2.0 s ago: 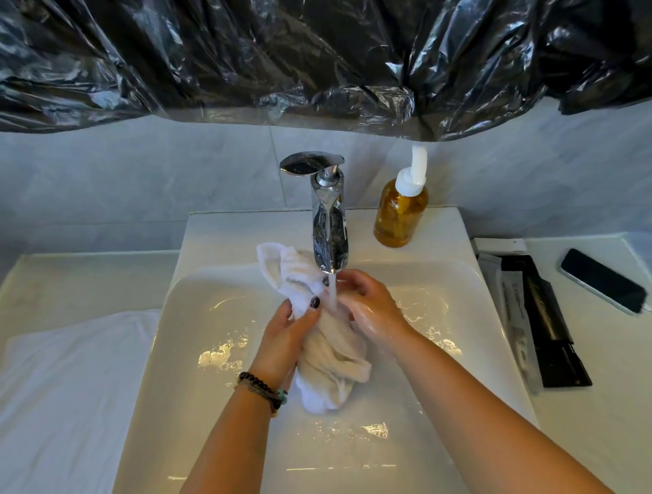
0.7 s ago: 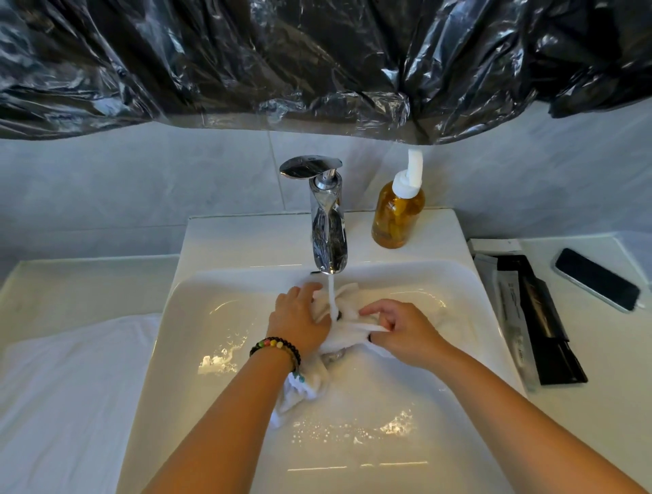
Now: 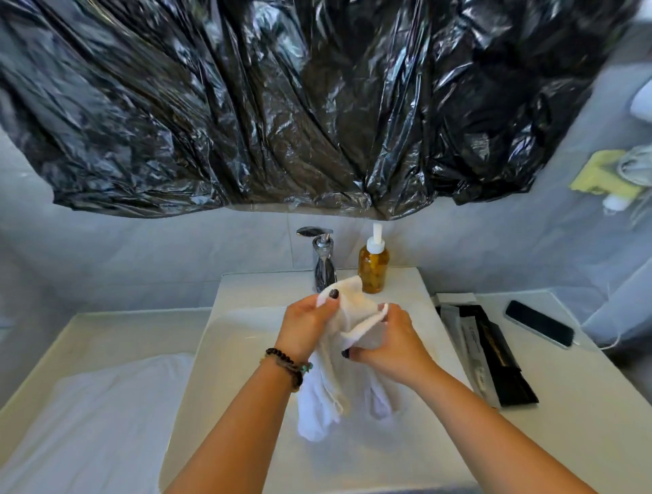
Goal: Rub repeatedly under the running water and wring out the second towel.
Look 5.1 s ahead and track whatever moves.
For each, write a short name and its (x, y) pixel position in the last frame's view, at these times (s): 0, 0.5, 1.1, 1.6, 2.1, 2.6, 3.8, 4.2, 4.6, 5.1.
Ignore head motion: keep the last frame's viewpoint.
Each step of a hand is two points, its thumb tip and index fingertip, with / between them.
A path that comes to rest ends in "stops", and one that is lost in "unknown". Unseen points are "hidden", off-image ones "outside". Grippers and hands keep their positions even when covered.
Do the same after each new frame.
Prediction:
white towel with orange lettering: (341, 351) (332, 333) (338, 367) (340, 357) (321, 350) (317, 331) (350, 297) (331, 355) (335, 351) (340, 355)
left hand: (341, 299)/(343, 308) (310, 262)/(325, 268) (341, 319)/(343, 318) (327, 317)/(333, 320) (273, 330)/(276, 325) (310, 314)/(323, 314) (329, 352)/(347, 360) (328, 341)/(362, 357) unknown
right hand: (338, 352)/(360, 307) (355, 311)/(351, 291) (344, 310)/(342, 303) (336, 334)/(342, 325) (304, 326)/(304, 322) (320, 345)/(324, 332) (379, 240)/(379, 238) (343, 394)/(327, 365) (342, 320)/(324, 313) (313, 333)/(319, 322)

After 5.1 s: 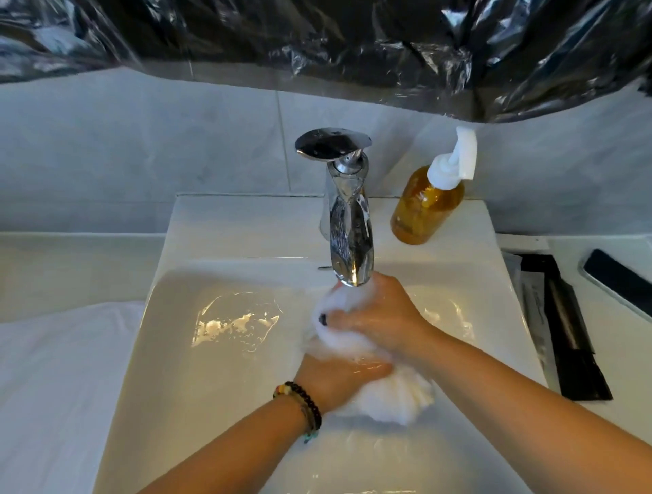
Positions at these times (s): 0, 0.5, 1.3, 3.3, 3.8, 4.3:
white towel with orange lettering: (362, 354) (369, 345) (354, 349) (359, 342) (342, 343) (333, 320)
left hand: (395, 367)/(379, 345) (391, 363)/(394, 340) (393, 392)/(382, 336) (378, 377)/(417, 356) (382, 385)/(370, 387) (376, 350)/(357, 338)
right hand: (321, 325)/(329, 291) (357, 288)/(350, 256) (331, 281)/(353, 272) (353, 286)/(313, 271) (305, 303)/(316, 301) (307, 261)/(322, 263)

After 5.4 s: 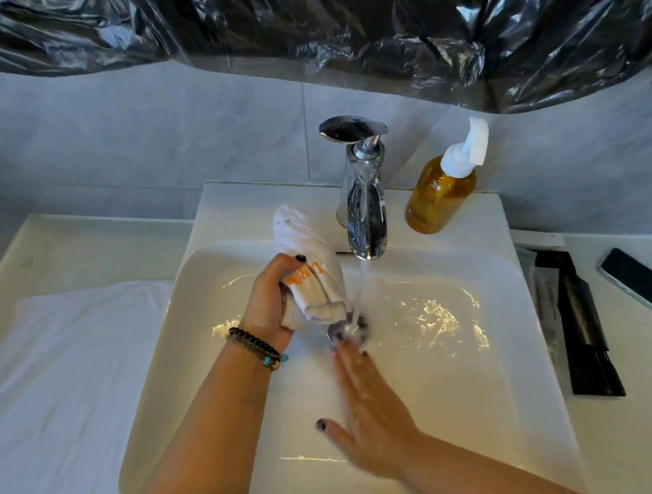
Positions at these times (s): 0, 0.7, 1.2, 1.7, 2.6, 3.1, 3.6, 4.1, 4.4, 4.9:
white towel with orange lettering: (311, 270) (311, 277) (302, 303) (335, 303) (378, 305) (358, 320) (263, 309) (274, 315) (295, 320) (286, 314)
left hand: (310, 265)/(321, 265) (310, 265)/(318, 269) (275, 280)/(292, 277) (325, 273)/(347, 284) (369, 260)/(384, 274) (337, 298)/(331, 306) (252, 267)/(245, 281) (277, 269)/(271, 283) (300, 275)/(291, 292) (282, 271)/(272, 287)
right hand: (317, 417)/(336, 348) (367, 314)/(353, 303) (335, 273)/(331, 273) (341, 289)/(344, 275) (489, 247)/(477, 288) (411, 300)/(416, 284) (277, 353)/(306, 307) (384, 358)/(388, 310) (409, 366)/(438, 319) (311, 424)/(324, 363)

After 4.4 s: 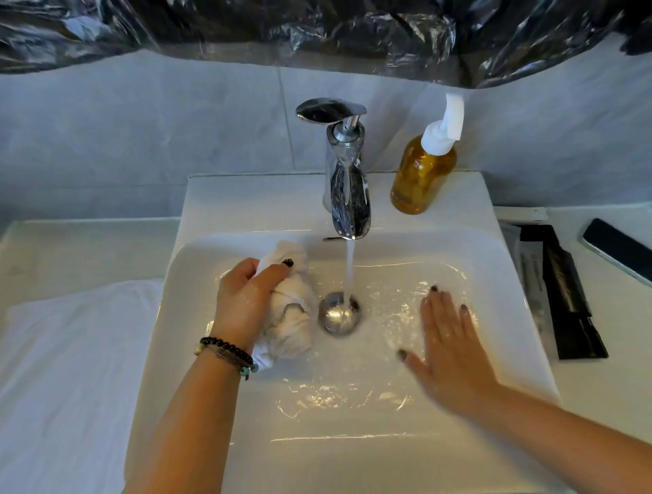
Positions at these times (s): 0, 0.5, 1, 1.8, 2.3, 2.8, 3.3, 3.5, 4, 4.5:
white towel with orange lettering: (287, 306) (278, 301) (275, 298) (354, 327) (380, 334) (379, 352) (366, 369) (393, 355) hidden (456, 483)
left hand: (289, 261)/(281, 279) (271, 259)/(263, 275) (264, 256)/(257, 274) (345, 249)/(339, 255) (420, 249)/(428, 241) (321, 217)/(325, 241) (322, 237)/(288, 231) outside unknown
right hand: (402, 344)/(428, 297) (310, 406)/(319, 348) (322, 339)/(317, 296) (402, 228)/(389, 253) (443, 291)/(433, 255) (438, 304)/(442, 273) (582, 154)/outside unknown

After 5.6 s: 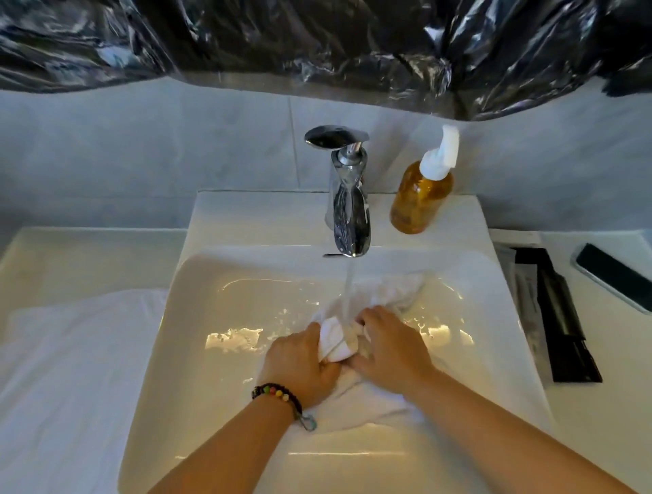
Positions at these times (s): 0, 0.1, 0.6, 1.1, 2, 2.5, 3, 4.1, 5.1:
white towel with orange lettering: (351, 367) (357, 364) (336, 329) (345, 346) (347, 324) (346, 296) (340, 327) (341, 340) (334, 337)
left hand: (338, 350)/(323, 338) (338, 334)/(324, 335) (290, 404)/(309, 352) (309, 325)/(293, 275) (320, 294)/(304, 309) (313, 260)/(299, 265) (337, 331)/(322, 312) (296, 294)/(288, 287) (292, 302)/(294, 334)
right hand: (345, 350)/(357, 331) (349, 332)/(362, 320) (396, 381)/(371, 340) (382, 314)/(389, 261) unknown

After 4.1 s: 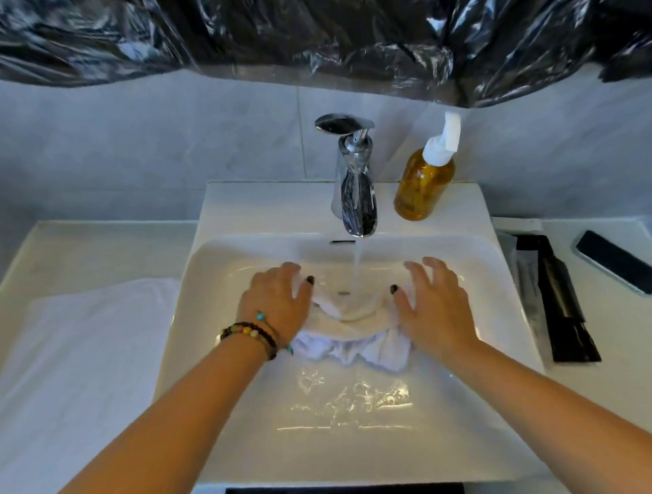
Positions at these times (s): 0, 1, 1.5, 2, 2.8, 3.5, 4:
white towel with orange lettering: (348, 324) (341, 321) (339, 321) (340, 310) (345, 401) (350, 412) (385, 331)
left hand: (304, 280)/(296, 274) (300, 289)/(302, 319) (326, 318)/(312, 314) (336, 311)/(323, 288) (369, 237)/(350, 272) (491, 371)/(394, 172) (361, 309)/(333, 252)
right hand: (395, 288)/(403, 270) (405, 285)/(395, 315) (353, 310)/(363, 293) (347, 285)/(358, 290) (368, 292)/(411, 315) unknown

